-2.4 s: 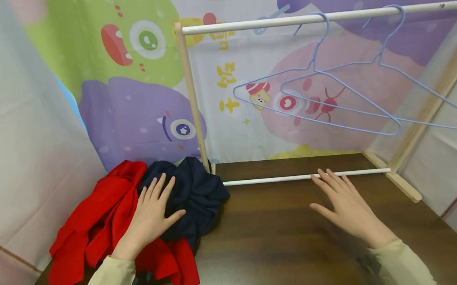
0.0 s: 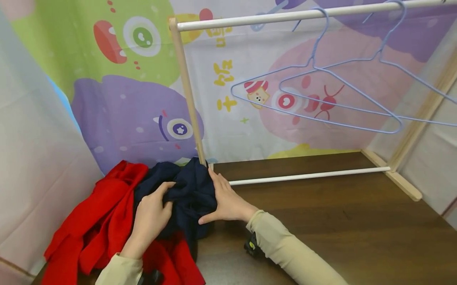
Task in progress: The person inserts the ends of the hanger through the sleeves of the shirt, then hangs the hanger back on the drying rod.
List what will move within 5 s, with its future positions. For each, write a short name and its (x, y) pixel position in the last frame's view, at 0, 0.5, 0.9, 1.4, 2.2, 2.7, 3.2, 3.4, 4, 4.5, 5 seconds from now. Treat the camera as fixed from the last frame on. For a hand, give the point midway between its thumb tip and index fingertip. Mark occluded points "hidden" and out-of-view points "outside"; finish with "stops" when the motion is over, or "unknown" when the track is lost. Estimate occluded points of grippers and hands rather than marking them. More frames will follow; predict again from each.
navy shirt with red buttons: (182, 199) (186, 203) (189, 205) (191, 208) (204, 201) (214, 197) (219, 198) (223, 204) (229, 222) (236, 230) (238, 231)
left hand: (174, 188) (184, 188) (196, 190) (202, 191) (198, 186) (196, 184) (199, 190) (202, 193) (203, 197) (209, 207) (211, 212)
right hand: (203, 192) (197, 195) (201, 188) (201, 187) (219, 180) (231, 173) (239, 178) (241, 185) (246, 208) (265, 200) (257, 181)

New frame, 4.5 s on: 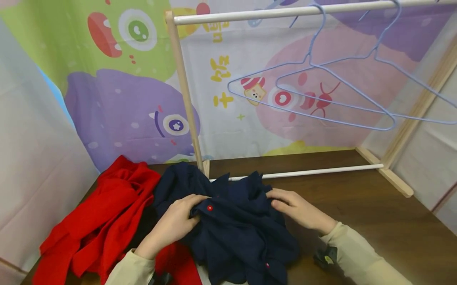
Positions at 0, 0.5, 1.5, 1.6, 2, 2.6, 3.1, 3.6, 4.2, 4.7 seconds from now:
navy shirt with red buttons: (232, 226) (234, 227) (234, 235) (235, 235) (245, 238) (247, 235) (241, 239) stops
left hand: (205, 203) (207, 208) (222, 220) (224, 223) (237, 236) (247, 250) (224, 188) (232, 188) (220, 181) (214, 170)
right hand: (261, 197) (253, 177) (246, 203) (248, 204) (256, 193) (257, 178) (255, 184) (247, 194) (248, 200) (245, 220)

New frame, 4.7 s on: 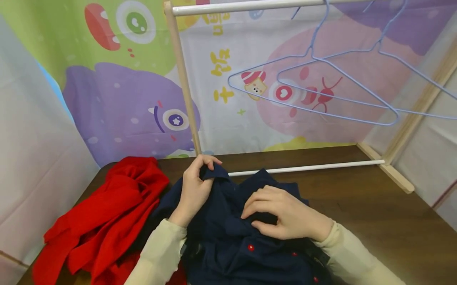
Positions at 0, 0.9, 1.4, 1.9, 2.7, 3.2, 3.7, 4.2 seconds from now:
navy shirt with red buttons: (241, 234) (242, 239) (242, 241) (245, 240) (250, 234) (253, 230) (255, 228) (250, 223)
left hand: (214, 166) (222, 172) (209, 180) (213, 181) (207, 184) (215, 164) (221, 197) (200, 166)
right hand: (245, 216) (251, 220) (245, 219) (250, 201) (272, 170) (284, 166) (286, 162) (275, 162)

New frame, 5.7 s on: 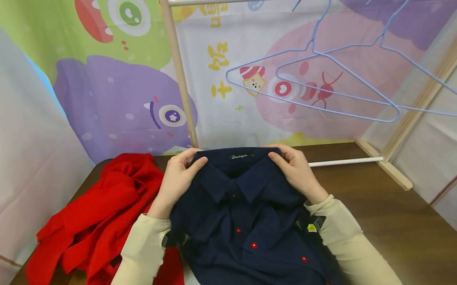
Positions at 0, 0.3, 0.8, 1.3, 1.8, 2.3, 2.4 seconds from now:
right hand: (262, 149) (264, 152) (265, 151) (290, 113) (309, 46) (304, 43) (302, 46)

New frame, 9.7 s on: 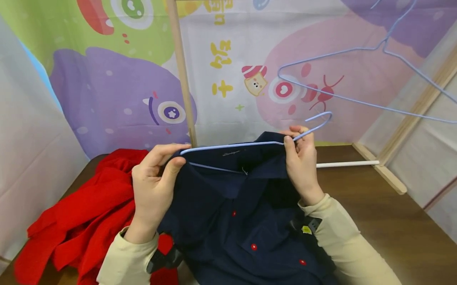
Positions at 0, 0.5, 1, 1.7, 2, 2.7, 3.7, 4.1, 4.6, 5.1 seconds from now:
light blue wire hanger: (264, 158) (267, 157) (269, 162) (255, 182) (256, 181) (249, 169) (240, 168) (243, 171) (246, 171) (250, 165)
left hand: (186, 151) (180, 145) (183, 147) (219, 159) (226, 164) (211, 148) (196, 145) (200, 149) (194, 149) (202, 150)
right hand: (282, 133) (286, 130) (284, 132) (249, 146) (250, 144) (274, 140) (272, 161) (276, 157) (280, 159) (286, 154)

